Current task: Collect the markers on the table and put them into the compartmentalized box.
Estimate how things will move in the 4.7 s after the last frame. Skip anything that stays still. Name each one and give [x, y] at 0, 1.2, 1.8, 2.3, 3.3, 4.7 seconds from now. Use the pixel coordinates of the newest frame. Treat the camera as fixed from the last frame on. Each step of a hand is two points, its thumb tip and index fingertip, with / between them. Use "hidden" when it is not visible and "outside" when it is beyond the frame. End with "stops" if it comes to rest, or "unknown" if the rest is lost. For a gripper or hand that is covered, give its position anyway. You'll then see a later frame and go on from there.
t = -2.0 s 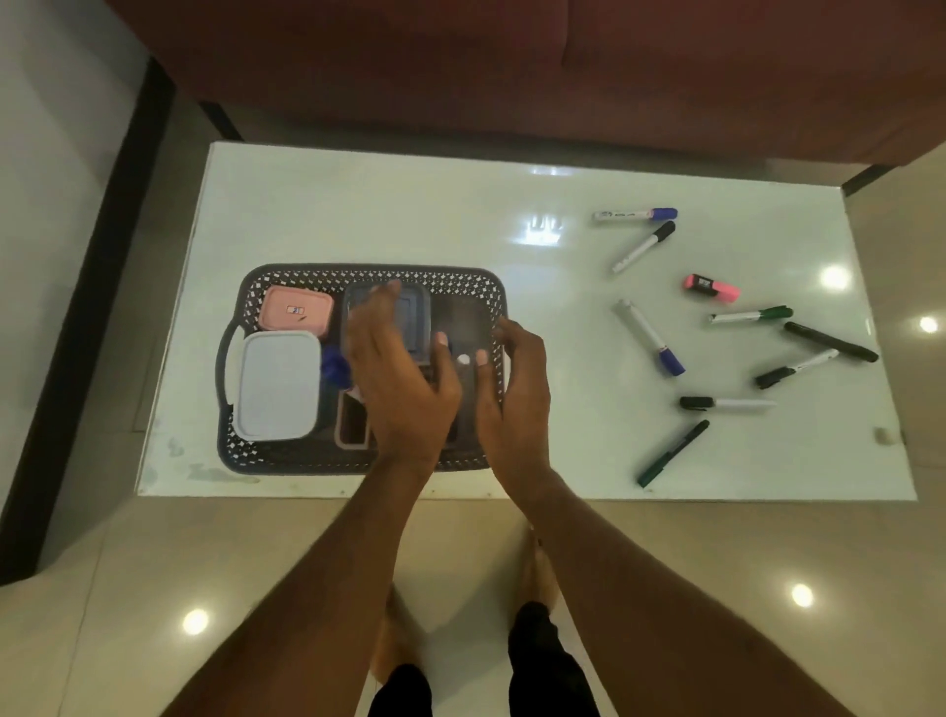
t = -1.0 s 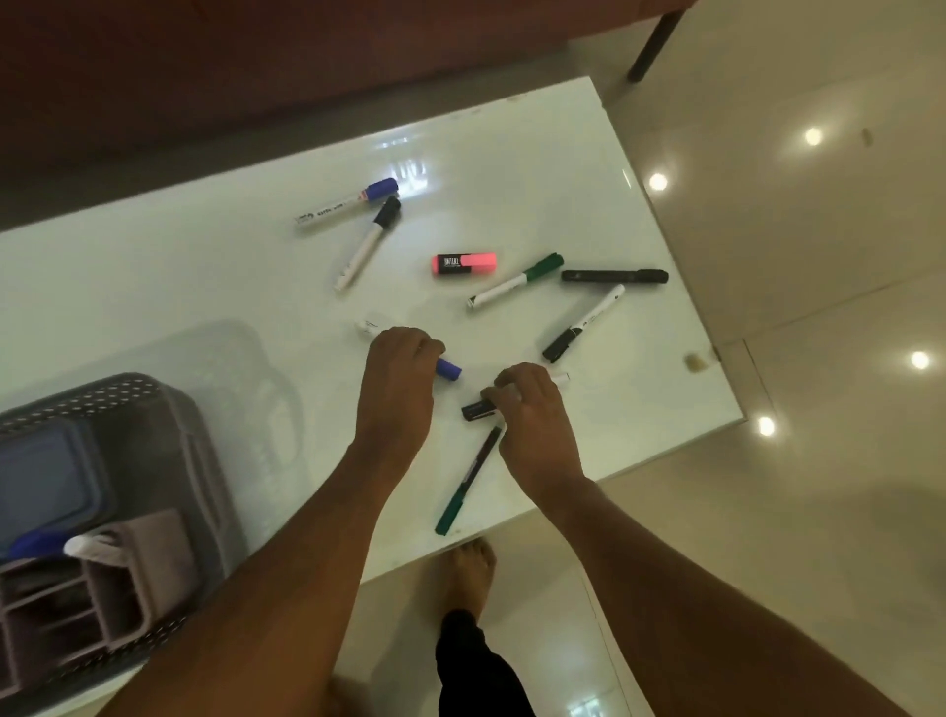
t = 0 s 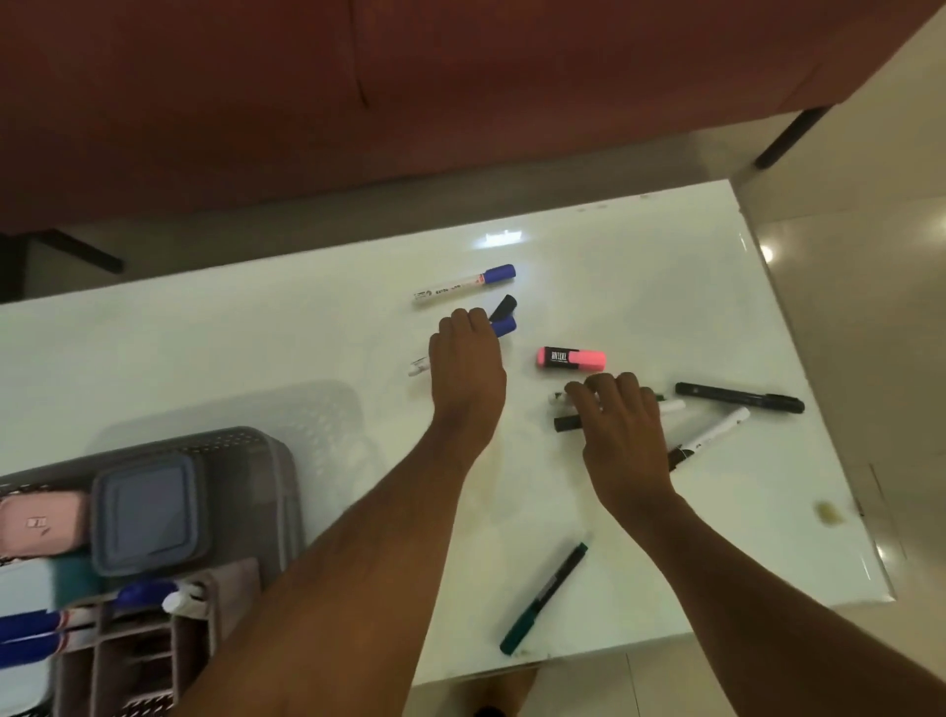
white marker with blue cap: [463, 346] outside outside outside hidden outside
white marker with black cap: [480, 328] outside outside outside hidden [59, 685]
white marker with black cap: [618, 414] outside outside [166, 684] [178, 634] [193, 652]
white marker with green cap: [606, 395] [59, 574] [168, 686] [197, 631] [191, 616] [192, 629]
left hand: [474, 355]/[479, 340] outside outside outside [24, 658]/[44, 644] [382, 399]/[366, 363]
right hand: [614, 422]/[586, 395] outside outside [115, 674]/[165, 639] [153, 639]/[175, 603] [448, 438]/[451, 405]

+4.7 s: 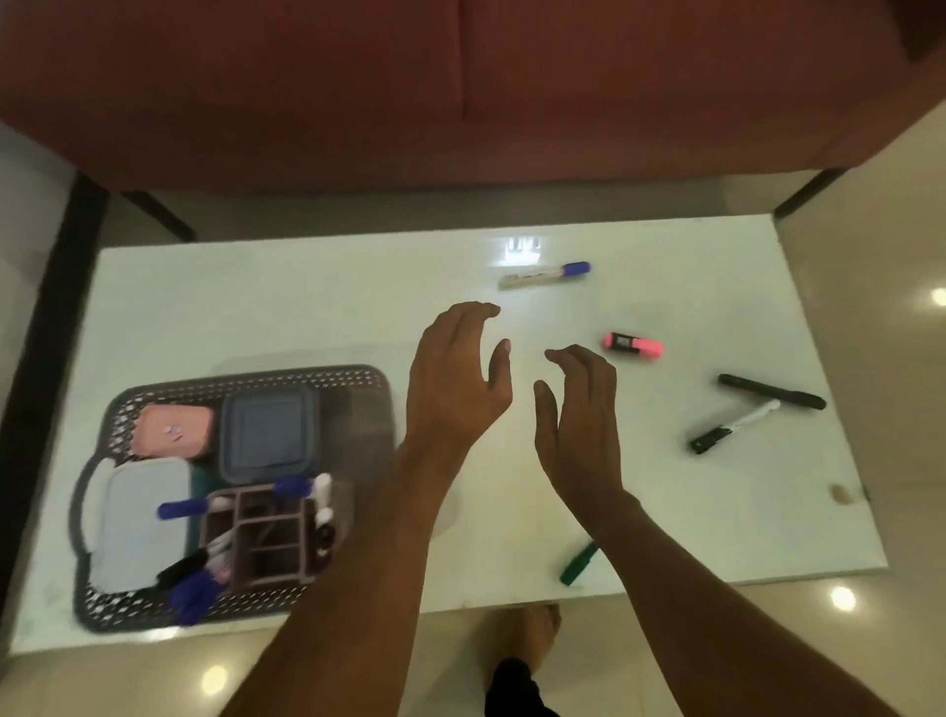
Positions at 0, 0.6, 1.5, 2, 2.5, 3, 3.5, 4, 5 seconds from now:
white marker with blue cap: [544, 273] [546, 274] [592, 367] [606, 488] [579, 480] [553, 488] [168, 520] [117, 482] hidden
all-black marker: [772, 392] [776, 390] [751, 397] [738, 447] [715, 460] [652, 394] [378, 445] [281, 523] [296, 543]
slim white marker with black cap: [735, 426] [735, 426] [735, 426] [735, 428] [701, 440] [646, 397] [347, 468] [262, 544] [275, 552]
dark green pen: [588, 553] [588, 553] [588, 553] [598, 546] [635, 513] [580, 462] [132, 486] [102, 466] [197, 454]
left hand: [505, 343]/[493, 313] [564, 287]/[569, 255] [614, 367]/[621, 368] [618, 529]/[648, 528] [591, 495]/[622, 501] [571, 472]/[571, 487] [199, 502]/[180, 465] [134, 471]/[176, 469] [237, 444]/[252, 453]
right hand: [549, 384]/[553, 357] [748, 416]/[734, 376] [749, 426]/[723, 376] [731, 460]/[717, 439] [717, 464]/[703, 445] [641, 412]/[641, 384] [322, 445]/[343, 415] [227, 529]/[233, 511] [225, 546]/[233, 532]

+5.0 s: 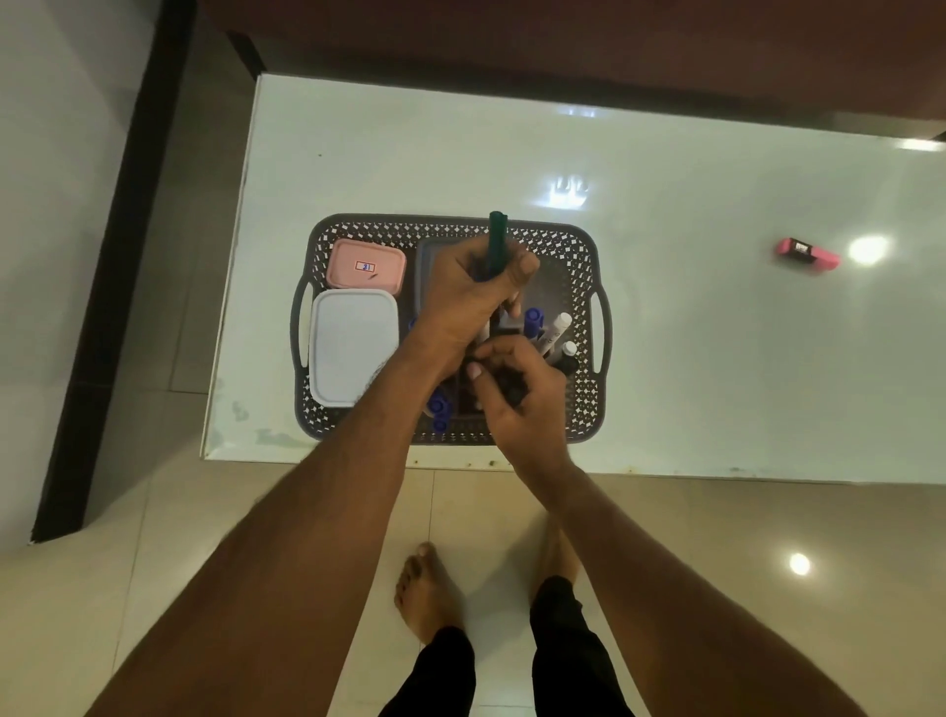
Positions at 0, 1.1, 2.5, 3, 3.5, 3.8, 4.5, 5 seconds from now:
all-black marker: [510, 384] [506, 390] [470, 416] stops
dark green pen: [497, 259] [502, 326] stops
pink highlighter: [807, 253] [807, 253] [801, 253] [778, 252] [682, 210] [582, 247] [517, 341] [499, 350]
left hand: [537, 254]/[525, 275] [536, 283]/[536, 299] [792, 267]/[789, 215] [793, 255]/[785, 216] [675, 232]/[672, 169] [553, 275]/[535, 202] [470, 378]/[454, 319] [467, 381]/[450, 322]
right hand: [477, 366]/[481, 356] [475, 370]/[478, 368] [825, 280]/[820, 245] [799, 254]/[800, 251] [698, 221]/[706, 201] [569, 268]/[598, 220] [489, 347]/[515, 319] [479, 350]/[500, 335]

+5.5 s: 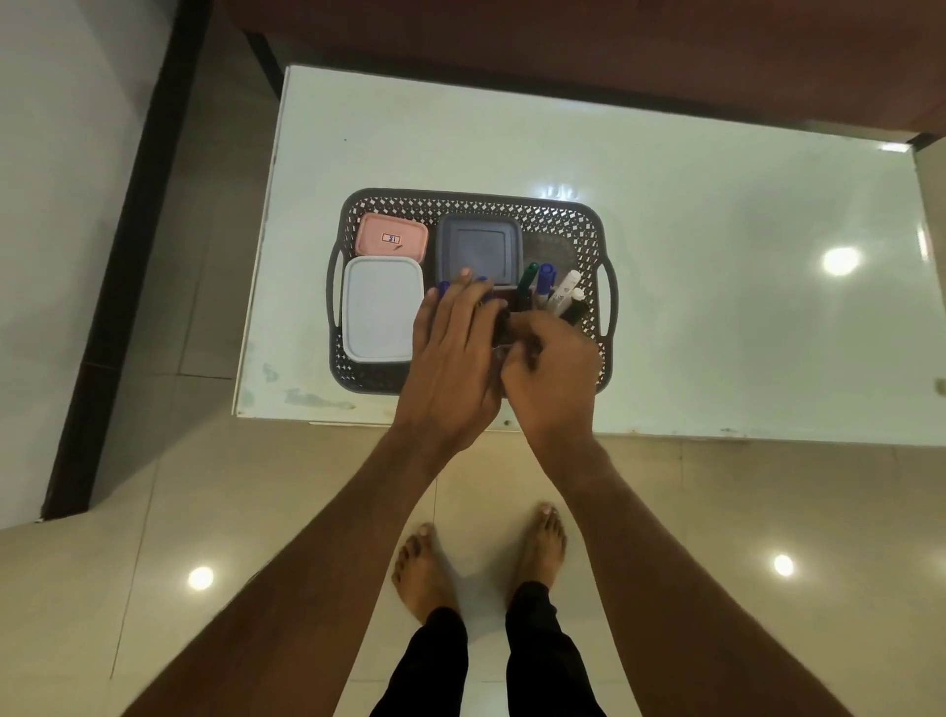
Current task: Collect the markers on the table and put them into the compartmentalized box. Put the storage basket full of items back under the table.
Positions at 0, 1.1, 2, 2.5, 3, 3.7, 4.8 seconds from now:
gray perforated storage basket with items: [471, 294] [471, 294] [471, 294] [473, 294] [473, 295] [474, 369] [423, 561]
left hand: [508, 348]/[499, 302] [498, 356]/[496, 346] [424, 311]/[374, 261] [359, 273]/[331, 242] [339, 275]/[362, 269] [326, 360]/[353, 351] [303, 563]/[327, 553]
right hand: [516, 335]/[510, 318] [523, 361]/[536, 348] [591, 313]/[620, 284] [591, 304]/[617, 267] [604, 298]/[596, 276] [619, 377]/[608, 345] [534, 578]/[526, 551]

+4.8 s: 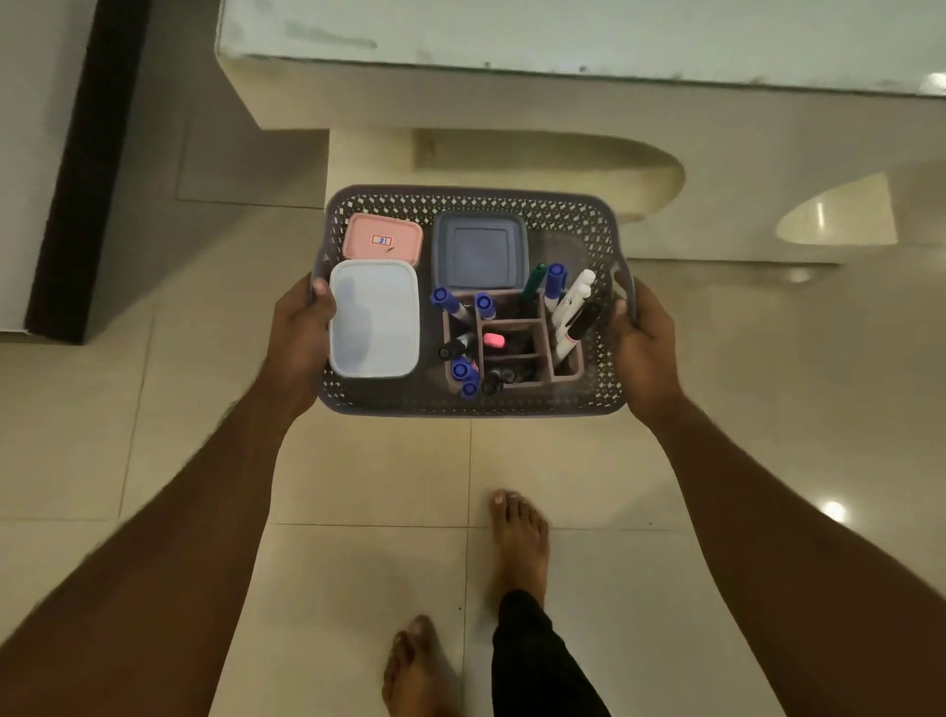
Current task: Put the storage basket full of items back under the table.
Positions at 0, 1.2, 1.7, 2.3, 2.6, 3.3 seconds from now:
gray perforated storage basket with items: [475, 302] [474, 206] [477, 193] [477, 186] [477, 168] [479, 154]
left hand: [322, 279]/[352, 273] [378, 179]/[392, 187] [379, 159]/[367, 153] [451, 231]/[427, 190] [455, 211]/[427, 172] [468, 209]/[436, 165]
right hand: [622, 307]/[608, 281] [571, 202]/[565, 179] [579, 167]/[594, 156] [495, 238]/[527, 202] [495, 217]/[527, 180] [493, 207]/[525, 168]

